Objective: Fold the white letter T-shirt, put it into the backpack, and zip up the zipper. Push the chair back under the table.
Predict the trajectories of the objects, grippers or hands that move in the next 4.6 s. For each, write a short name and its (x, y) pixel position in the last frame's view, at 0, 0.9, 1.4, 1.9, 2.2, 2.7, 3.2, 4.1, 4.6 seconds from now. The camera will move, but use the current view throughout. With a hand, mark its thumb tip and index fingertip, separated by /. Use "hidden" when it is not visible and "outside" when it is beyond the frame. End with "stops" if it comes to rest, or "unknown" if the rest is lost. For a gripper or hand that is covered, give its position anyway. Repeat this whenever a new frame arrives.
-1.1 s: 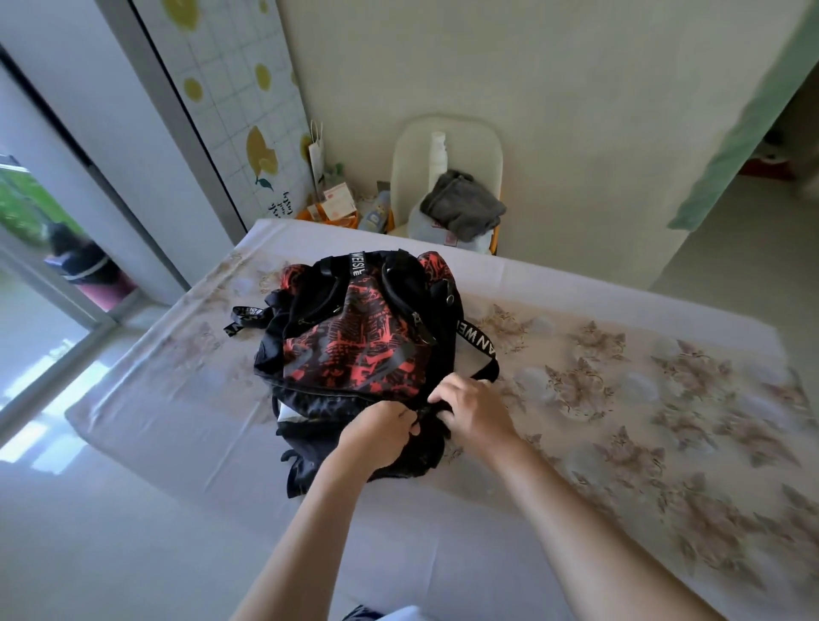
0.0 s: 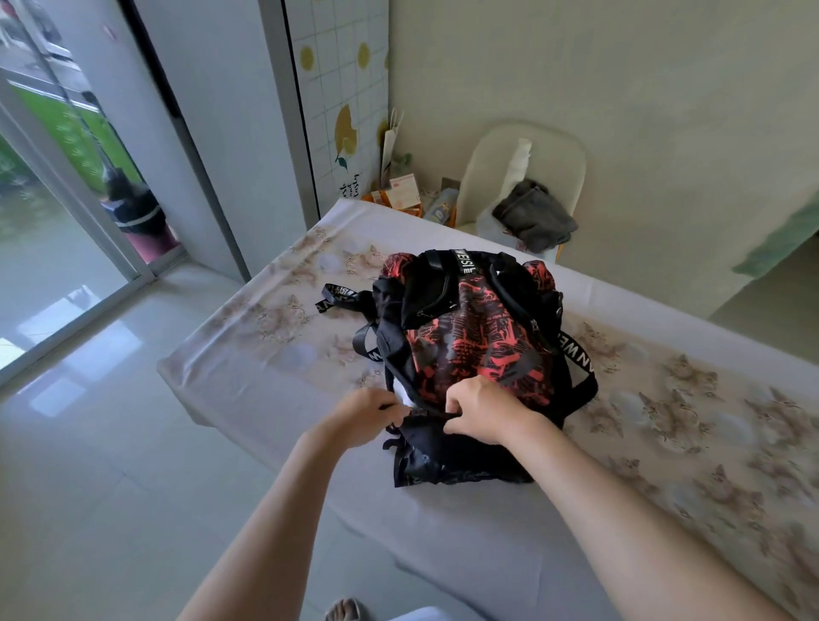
black and red patterned backpack: (471, 352) (429, 345) (437, 339) (434, 342) (447, 348) (507, 376) hidden hidden hidden
left hand: (400, 407)/(390, 426) (372, 361)/(369, 368) (369, 315)/(366, 322) (453, 368)/(459, 336) (457, 380)/(457, 343) (717, 447)/(709, 438) outside unknown
right hand: (445, 425)/(449, 413) (374, 395)/(384, 337) (398, 384)/(382, 360) (469, 379)/(491, 350) (471, 385)/(496, 355) (764, 479)/(746, 463) outside unknown

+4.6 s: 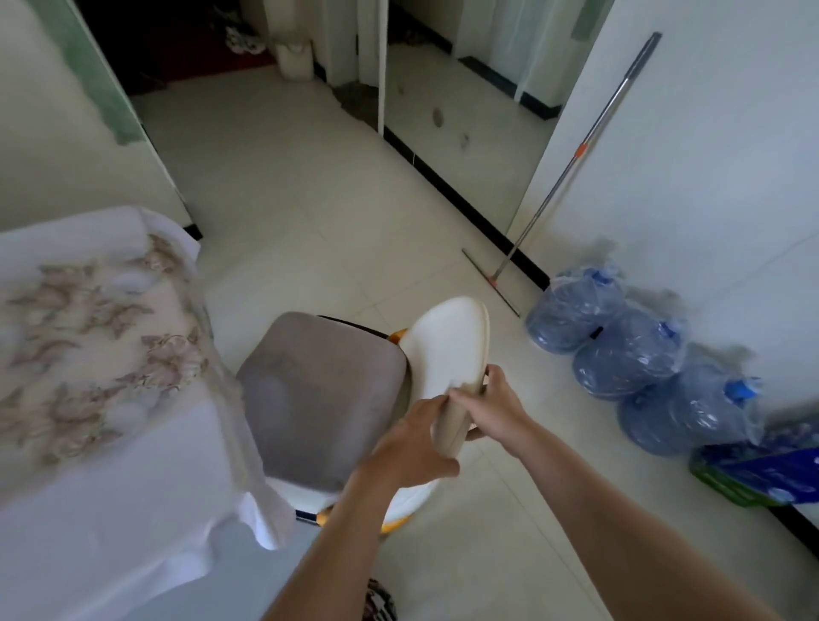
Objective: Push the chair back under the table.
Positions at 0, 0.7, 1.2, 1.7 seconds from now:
cream chair with grey seat cushion: (390, 410) (319, 306) (318, 344) (278, 332)
left hand: (456, 467)/(448, 394) (350, 358)/(331, 375) (322, 278)/(323, 286) (312, 261)/(311, 266)
right hand: (449, 389)/(471, 378) (348, 316)/(373, 278) (332, 311)/(353, 276) (291, 327)/(292, 292)

